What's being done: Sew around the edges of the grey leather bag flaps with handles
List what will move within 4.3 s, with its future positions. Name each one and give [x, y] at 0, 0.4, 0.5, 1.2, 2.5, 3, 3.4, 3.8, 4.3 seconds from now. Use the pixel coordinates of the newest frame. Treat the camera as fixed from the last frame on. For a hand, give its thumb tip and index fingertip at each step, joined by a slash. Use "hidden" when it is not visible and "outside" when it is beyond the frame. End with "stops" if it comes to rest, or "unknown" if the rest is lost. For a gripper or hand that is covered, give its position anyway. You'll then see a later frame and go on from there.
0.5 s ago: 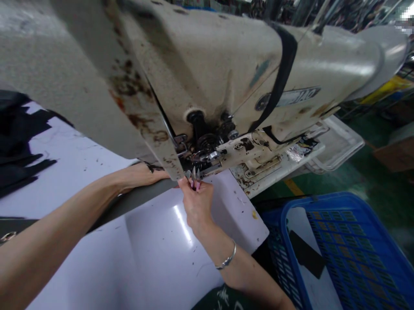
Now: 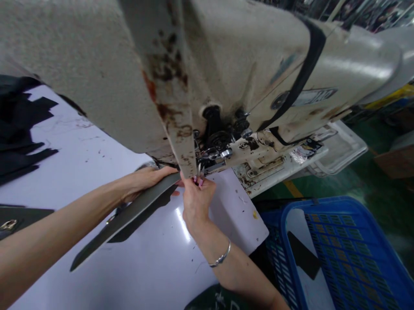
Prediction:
grey leather bag flap with wrapped handle: [131, 214] [171, 227] [182, 225] [207, 211] [177, 206] [166, 169] stops
grey leather bag flap with wrapped handle: hidden hidden hidden hidden outside outside outside [124, 209] [158, 204]
pink thread snips: [199, 178] [203, 177] [205, 177] [212, 173] hidden hidden hidden [150, 251] [181, 208]
right hand: [182, 169]/[177, 182] [187, 170]/[187, 184] [188, 171]/[190, 185] [189, 173]/[195, 179] unknown

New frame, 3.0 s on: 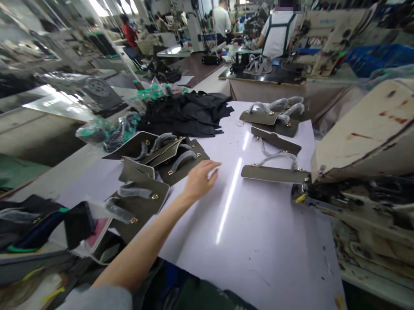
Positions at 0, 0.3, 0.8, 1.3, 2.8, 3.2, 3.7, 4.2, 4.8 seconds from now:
grey leather bag flap with wrapped handle: [138, 198] [139, 197] [233, 180] [250, 192] [262, 161] [263, 160] [264, 160] [265, 160] [262, 159]
pink thread snips: hidden hidden [256, 218] [295, 210] [320, 208] [319, 208] [319, 208] [316, 208] [305, 203]
left hand: [216, 173]/[222, 167] [145, 195]/[139, 193] [239, 180]/[235, 185] [260, 189]/[256, 186] [286, 164]/[277, 158] [288, 165]/[278, 158] [286, 166]/[278, 158] [288, 165]/[278, 159] [282, 162]/[275, 157]

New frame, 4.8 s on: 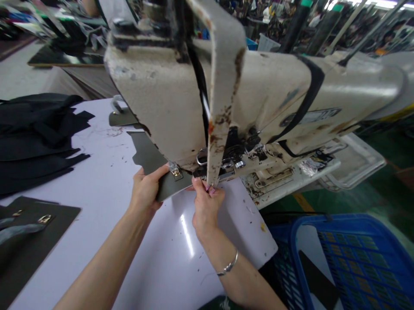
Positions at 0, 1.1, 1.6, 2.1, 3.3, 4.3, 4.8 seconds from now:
grey leather bag flap with wrapped handle: [154, 172] [154, 172] [154, 172] [154, 172] [168, 169] [140, 73] hidden
grey leather bag flap with wrapped handle: [159, 167] [144, 209] [148, 224] [182, 203] [164, 214] [180, 199] [179, 201]
pink thread snips: [211, 189] [218, 185] [221, 190] [226, 189] hidden [226, 191] [227, 191]
right hand: [196, 177]/[192, 189] [201, 180]/[207, 194] [206, 188]/[212, 201] [211, 183]/[219, 200] unknown

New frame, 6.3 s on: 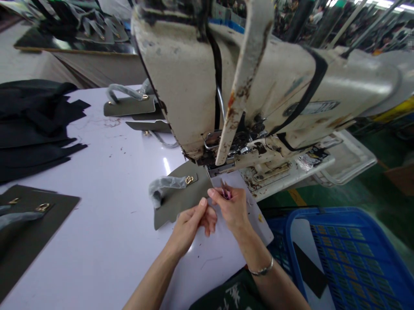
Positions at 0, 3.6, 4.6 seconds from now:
grey leather bag flap with wrapped handle: [182, 193] [181, 226] [212, 211]
pink thread snips: [226, 191] [215, 176] [223, 179]
left hand: [205, 204]/[212, 224] [198, 171]/[197, 173] [201, 171]/[201, 171]
right hand: [209, 189]/[211, 202] [200, 172]/[201, 185] [205, 183]/[209, 189]

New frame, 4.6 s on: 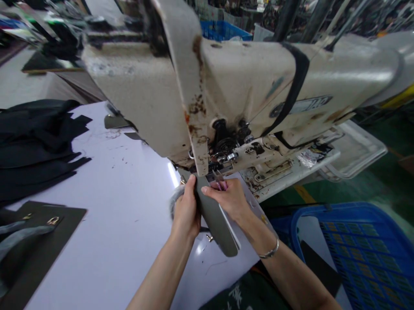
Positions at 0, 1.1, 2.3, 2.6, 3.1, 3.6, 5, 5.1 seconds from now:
grey leather bag flap with wrapped handle: [213, 215] [204, 217] [205, 205] [204, 199] [202, 196] [197, 194] [178, 187] [179, 186]
left hand: [198, 177]/[200, 176] [202, 205]/[200, 201] unknown
right hand: [202, 188]/[207, 194] [209, 193]/[210, 197] [205, 185]/[213, 190] [205, 178]/[213, 185] [205, 174]/[209, 172] [205, 173]/[210, 183] [200, 175]/[200, 180] [200, 175]/[200, 180]

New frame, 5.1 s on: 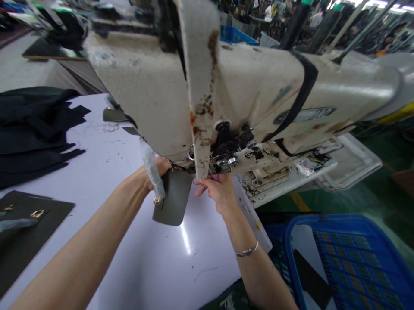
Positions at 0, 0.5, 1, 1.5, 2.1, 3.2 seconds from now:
grey leather bag flap with wrapped handle: [175, 187] [175, 188] [175, 187] [185, 195] stops
pink thread snips: [215, 178] [215, 179] [214, 181] [214, 184] [214, 182] [211, 187]
right hand: [197, 177]/[197, 182] [197, 178]/[196, 183] [196, 178]/[197, 186] [193, 184]/[200, 188] [194, 180]/[199, 180] [195, 185]/[201, 199]

